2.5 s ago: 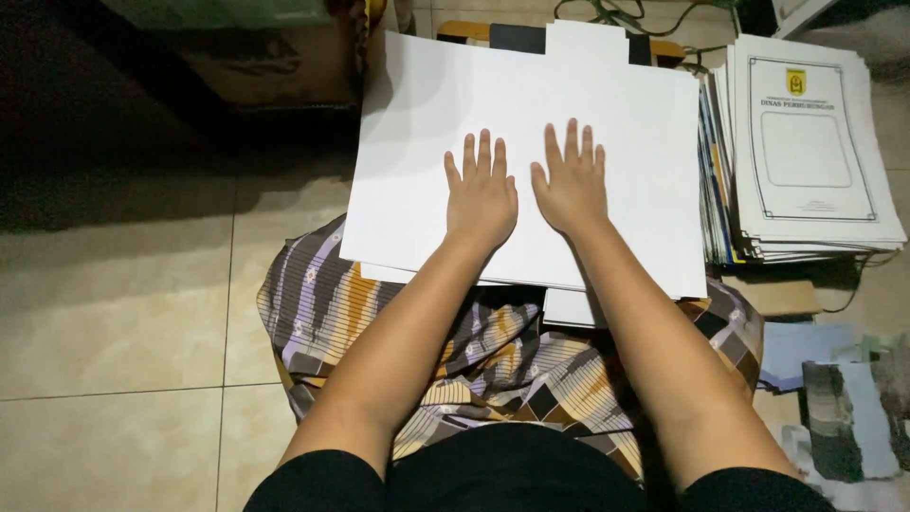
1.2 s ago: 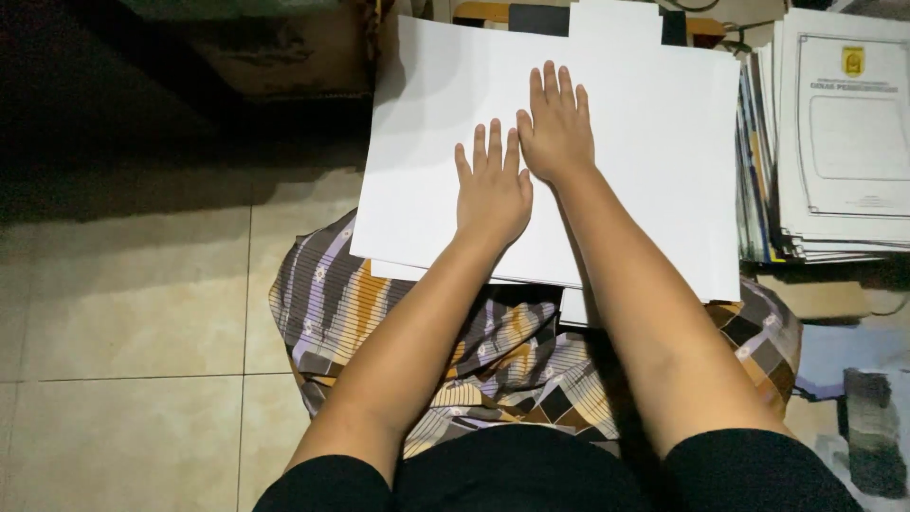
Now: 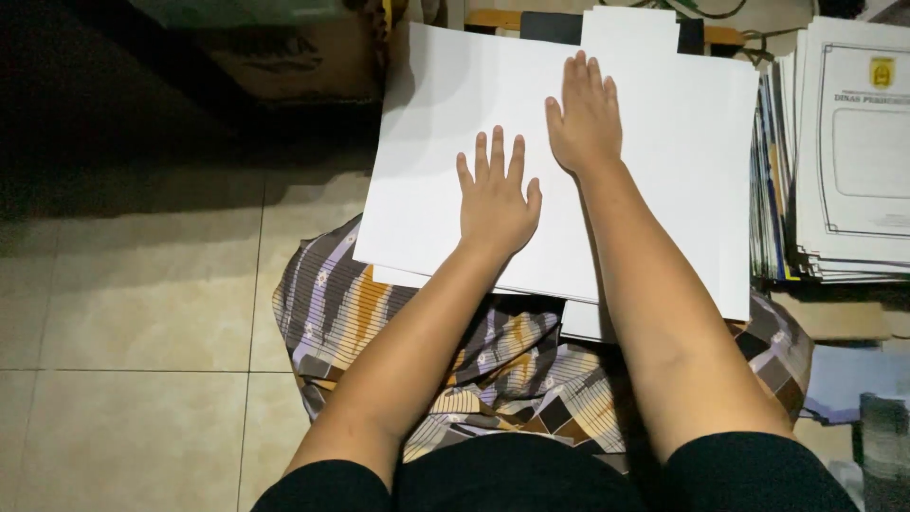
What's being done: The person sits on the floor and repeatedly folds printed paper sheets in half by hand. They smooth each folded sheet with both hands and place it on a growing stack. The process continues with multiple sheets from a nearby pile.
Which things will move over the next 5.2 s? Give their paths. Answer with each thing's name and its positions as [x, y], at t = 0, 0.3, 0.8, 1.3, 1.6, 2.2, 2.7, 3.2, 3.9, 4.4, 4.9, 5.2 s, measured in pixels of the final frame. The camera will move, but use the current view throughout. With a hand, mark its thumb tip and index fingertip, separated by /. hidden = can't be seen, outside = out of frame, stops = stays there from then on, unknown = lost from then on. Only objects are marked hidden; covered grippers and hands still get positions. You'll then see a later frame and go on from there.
left hand: [534, 184]/[515, 139] [536, 188]/[513, 143] [570, 143]/[556, 101] [569, 146]/[561, 104] [546, 202]/[556, 167] [529, 189]/[535, 155] [528, 184]/[530, 148] [533, 190]/[531, 149] [561, 171]/[554, 137] [577, 75]/[558, 36] [548, 257]/[552, 214] [556, 218]/[559, 179]
right hand: [555, 100]/[575, 60] [654, 120]/[703, 102] [653, 125]/[702, 105] [646, 129]/[698, 107] [613, 145]/[652, 118] [543, 113]/[558, 81] [550, 193]/[547, 158] [562, 117]/[565, 83] [657, 215]/[673, 184] [650, 225]/[670, 191] stops

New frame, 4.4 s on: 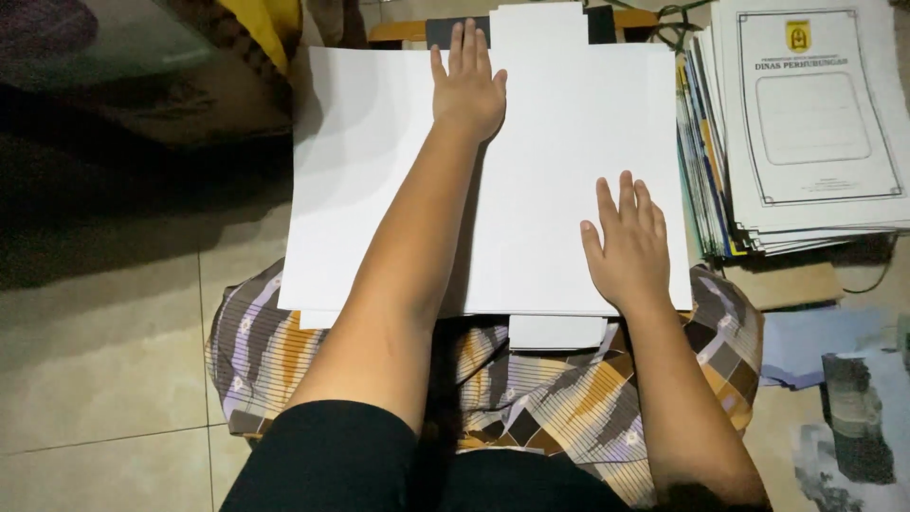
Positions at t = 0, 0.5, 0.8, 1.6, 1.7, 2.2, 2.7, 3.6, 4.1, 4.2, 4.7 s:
left hand: [499, 71]/[474, 32] [485, 270]/[486, 223] [489, 227]/[491, 184] [476, 175]/[473, 126] [457, 188]/[466, 143] [432, 172]/[438, 142] [437, 176]/[436, 143] [421, 175]/[425, 130] [421, 175]/[435, 141] [429, 180]/[439, 146] [490, 206]/[492, 168]
right hand: [587, 223]/[606, 183] [586, 223]/[603, 188] [586, 225]/[602, 189] [574, 228]/[597, 184] [535, 243]/[565, 190] [446, 135]/[465, 94] [534, 104]/[581, 72] [443, 99]/[471, 54] [576, 121]/[608, 93] [582, 164]/[619, 135] [576, 174]/[607, 143]

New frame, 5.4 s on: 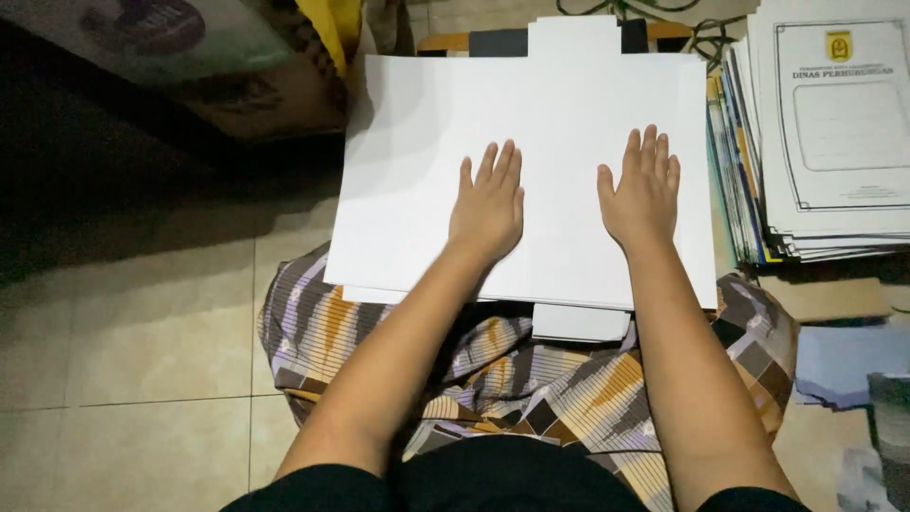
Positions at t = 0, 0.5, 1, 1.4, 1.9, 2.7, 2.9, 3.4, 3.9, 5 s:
printed white paper folder: [842, 119] [842, 119] [842, 119] [842, 119] [864, 119] [835, 99] [738, 101] [616, 172] [611, 169] [615, 144]
left hand: [519, 189]/[517, 155] [529, 198]/[532, 163] [532, 110]/[523, 72] [519, 164]/[512, 125] [519, 167]/[512, 128] [510, 171]/[506, 133] [509, 170]/[505, 135] [529, 184]/[520, 146] [528, 225]/[523, 170] [516, 189]/[528, 166]
right hand: [604, 166]/[637, 139] [604, 167]/[639, 138] [600, 171]/[634, 134] [559, 208]/[581, 161] [799, 210]/[818, 189] [858, 180]/[856, 178] [731, 210]/[720, 230] [674, 268]/[717, 249] [676, 277]/[721, 254] [625, 209]/[626, 182]

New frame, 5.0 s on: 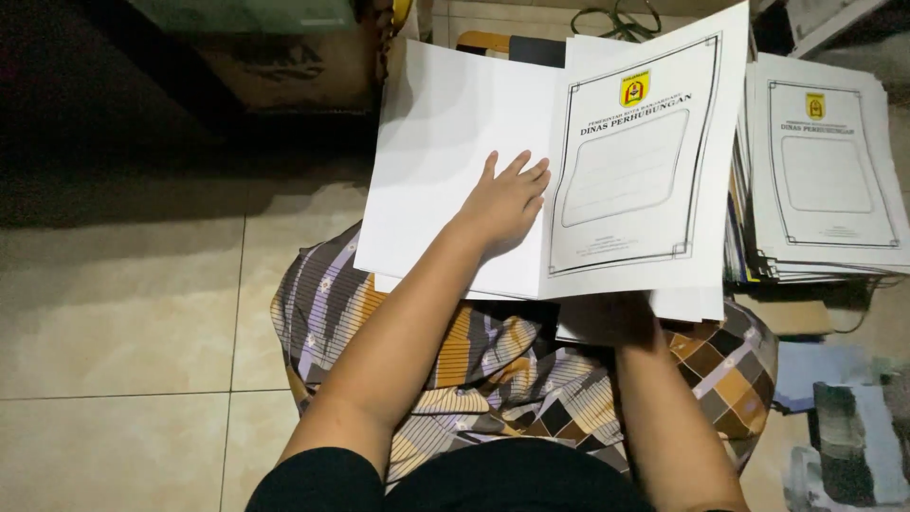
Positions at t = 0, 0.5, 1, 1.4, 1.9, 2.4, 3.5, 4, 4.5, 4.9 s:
printed white paper folder: [633, 165] [551, 184] [542, 180] stops
left hand: [542, 198]/[549, 178] [430, 129]/[414, 79] [525, 192]/[527, 162] [521, 187]/[517, 151] [520, 184]/[515, 146] [526, 189]/[517, 154] [544, 171]/[536, 131] [536, 214]/[531, 171] [551, 109]/[542, 70] [517, 173]/[526, 137]
right hand: [641, 224]/[636, 201] [525, 250]/[534, 210] [550, 170]/[543, 136] [537, 185]/[540, 148] [543, 113]/[550, 78] [625, 139]/[652, 113] [627, 151]/[662, 125] [630, 150]/[665, 126] [625, 152]/[660, 127] [601, 165]/[629, 131]

